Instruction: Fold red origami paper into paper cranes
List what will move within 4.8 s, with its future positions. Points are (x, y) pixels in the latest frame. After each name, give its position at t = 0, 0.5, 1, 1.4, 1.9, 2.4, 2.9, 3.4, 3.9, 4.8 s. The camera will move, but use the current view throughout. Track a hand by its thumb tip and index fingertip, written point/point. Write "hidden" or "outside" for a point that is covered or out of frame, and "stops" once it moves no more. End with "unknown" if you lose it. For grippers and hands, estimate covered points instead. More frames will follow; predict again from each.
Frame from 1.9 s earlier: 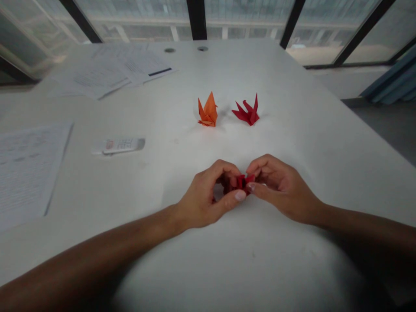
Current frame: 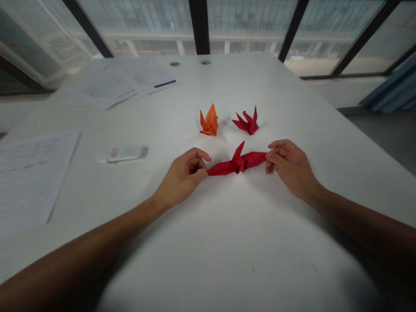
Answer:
red paper crane: (238, 164) (245, 175) (234, 190) (234, 186) (232, 176) (235, 186) (235, 186) (235, 185) (236, 186) (227, 167)
left hand: (207, 173)/(209, 164) (216, 168)/(216, 165) (232, 194)/(233, 190) (228, 184)/(230, 187) (227, 177)/(228, 175) (230, 187)/(227, 188) (231, 187)/(227, 188) (231, 188)/(228, 189) (230, 189)/(231, 187) (222, 169)/(219, 168)
right hand: (266, 155)/(270, 149) (263, 161)/(261, 153) (255, 172)/(253, 164) (256, 165)/(254, 160) (263, 157)/(262, 149) (253, 179)/(244, 179) (253, 178)/(250, 179) (254, 183)/(245, 180) (249, 185)/(250, 185) (260, 164)/(264, 156)

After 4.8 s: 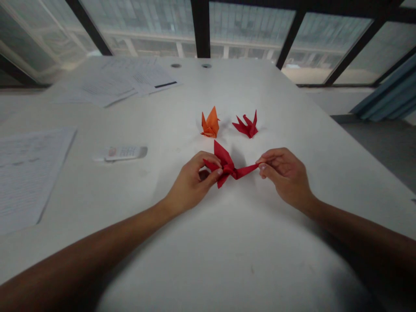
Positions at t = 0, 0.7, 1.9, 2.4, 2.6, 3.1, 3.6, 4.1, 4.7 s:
red paper crane: (228, 169) (234, 177) (238, 179) (241, 164) (238, 171) (242, 171) (241, 167) (231, 166) (230, 165)
left hand: (223, 171)/(220, 169) (232, 185)/(233, 183) (228, 177)/(225, 178) (228, 177)/(220, 165) (230, 181)/(234, 172) (224, 179)/(230, 182) (219, 174)/(224, 174) (197, 154)/(193, 148) (208, 154)/(209, 156)
right hand: (260, 166)/(264, 159) (244, 188)/(241, 179) (247, 186)/(245, 182) (241, 195)/(239, 168) (239, 201)/(234, 177) (258, 162)/(259, 157) (262, 161)/(265, 153) (264, 160)/(267, 155) (261, 163)/(262, 158)

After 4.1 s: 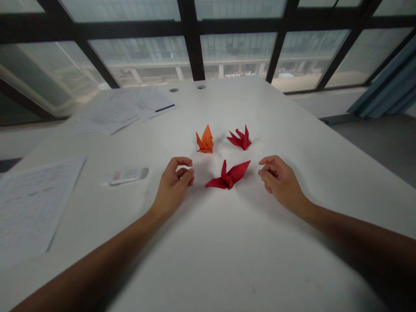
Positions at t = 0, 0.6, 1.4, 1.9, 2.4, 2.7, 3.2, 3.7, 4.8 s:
red paper crane: (228, 179) (226, 179) (225, 181) (184, 147) (177, 146) stops
red paper crane: (241, 140) (241, 140) (241, 140) (241, 140) (241, 140) (241, 140) (241, 140) (241, 149) (227, 184)
left hand: (194, 172)/(190, 166) (204, 171)/(206, 171) (222, 182)/(222, 179) (178, 152)/(177, 151) (173, 161)/(168, 151) (173, 162)/(171, 157) (182, 166)/(183, 168) (186, 174)/(190, 173) (220, 190)/(214, 194)
right hand: (259, 171)/(261, 166) (256, 175)/(257, 169) (256, 179)/(254, 173) (255, 181)/(253, 176) (254, 182)/(252, 177) (254, 182)/(252, 177) (254, 165)/(259, 154) (242, 138)/(247, 139) (226, 188)/(221, 182)

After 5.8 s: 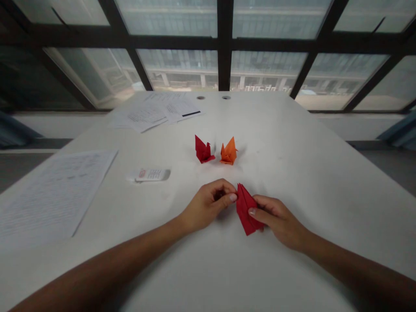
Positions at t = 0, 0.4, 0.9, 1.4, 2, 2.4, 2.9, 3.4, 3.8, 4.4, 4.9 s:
red paper crane: (249, 211) (251, 209) (250, 212) (247, 214) (246, 212) (244, 215) (244, 213) (244, 213) (239, 214) (242, 199) (245, 202)
left hand: (238, 196)/(235, 199) (239, 204)/(238, 196) (239, 206)/(237, 201) (238, 200)/(231, 204) (240, 198)/(229, 197) (240, 198)/(230, 199) (244, 211)/(233, 206) (241, 203)/(234, 201) (237, 193)/(234, 185) (239, 209)/(234, 181) (243, 219)/(240, 180)
right hand: (246, 210)/(247, 217) (250, 208)/(249, 212) (248, 211)/(247, 216) (247, 213)/(246, 218) (244, 218)/(244, 218) (243, 222)/(246, 224) (242, 220)/(244, 220) (245, 213)/(252, 225) (244, 215)/(242, 204) (248, 205)/(253, 205) (252, 203)/(253, 203)

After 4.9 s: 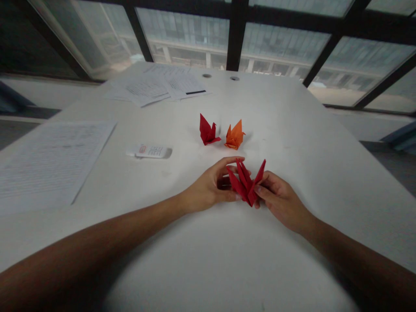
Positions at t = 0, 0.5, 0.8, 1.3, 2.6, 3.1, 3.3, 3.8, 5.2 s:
left hand: (245, 201)/(245, 163) (247, 199)/(247, 180) (248, 197)/(245, 185) (247, 189)/(241, 186) (243, 178)/(237, 186) (240, 172)/(234, 181) (234, 163)/(229, 173) (242, 178)/(235, 178) (248, 199)/(239, 184)
right hand: (254, 187)/(255, 187) (251, 192)/(252, 192) (251, 193)/(253, 193) (255, 192)/(258, 187) (254, 191)/(255, 181) (253, 199)/(255, 199) (252, 202)/(252, 204) (247, 203)/(248, 199) (247, 188)/(250, 182)

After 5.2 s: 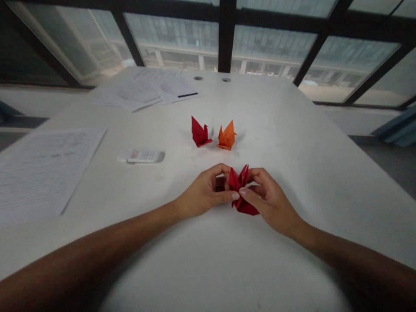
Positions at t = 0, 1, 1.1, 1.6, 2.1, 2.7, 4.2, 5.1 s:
red paper crane: (242, 192) (253, 172) (252, 173) (246, 188) (240, 179) (237, 188) (237, 190) (240, 189)
left hand: (241, 199)/(232, 185) (238, 204)/(239, 200) (242, 213)/(242, 199) (240, 196)/(237, 194) (236, 184)/(234, 186) (239, 194)/(228, 197) (235, 201)/(239, 162) (240, 199)/(234, 157)
right hand: (240, 188)/(243, 182) (270, 155)/(270, 156) (269, 156)/(269, 156) (260, 167)/(258, 169) (243, 183)/(247, 183) (239, 192)/(239, 189) (231, 208)/(242, 181) (243, 196)/(247, 182)

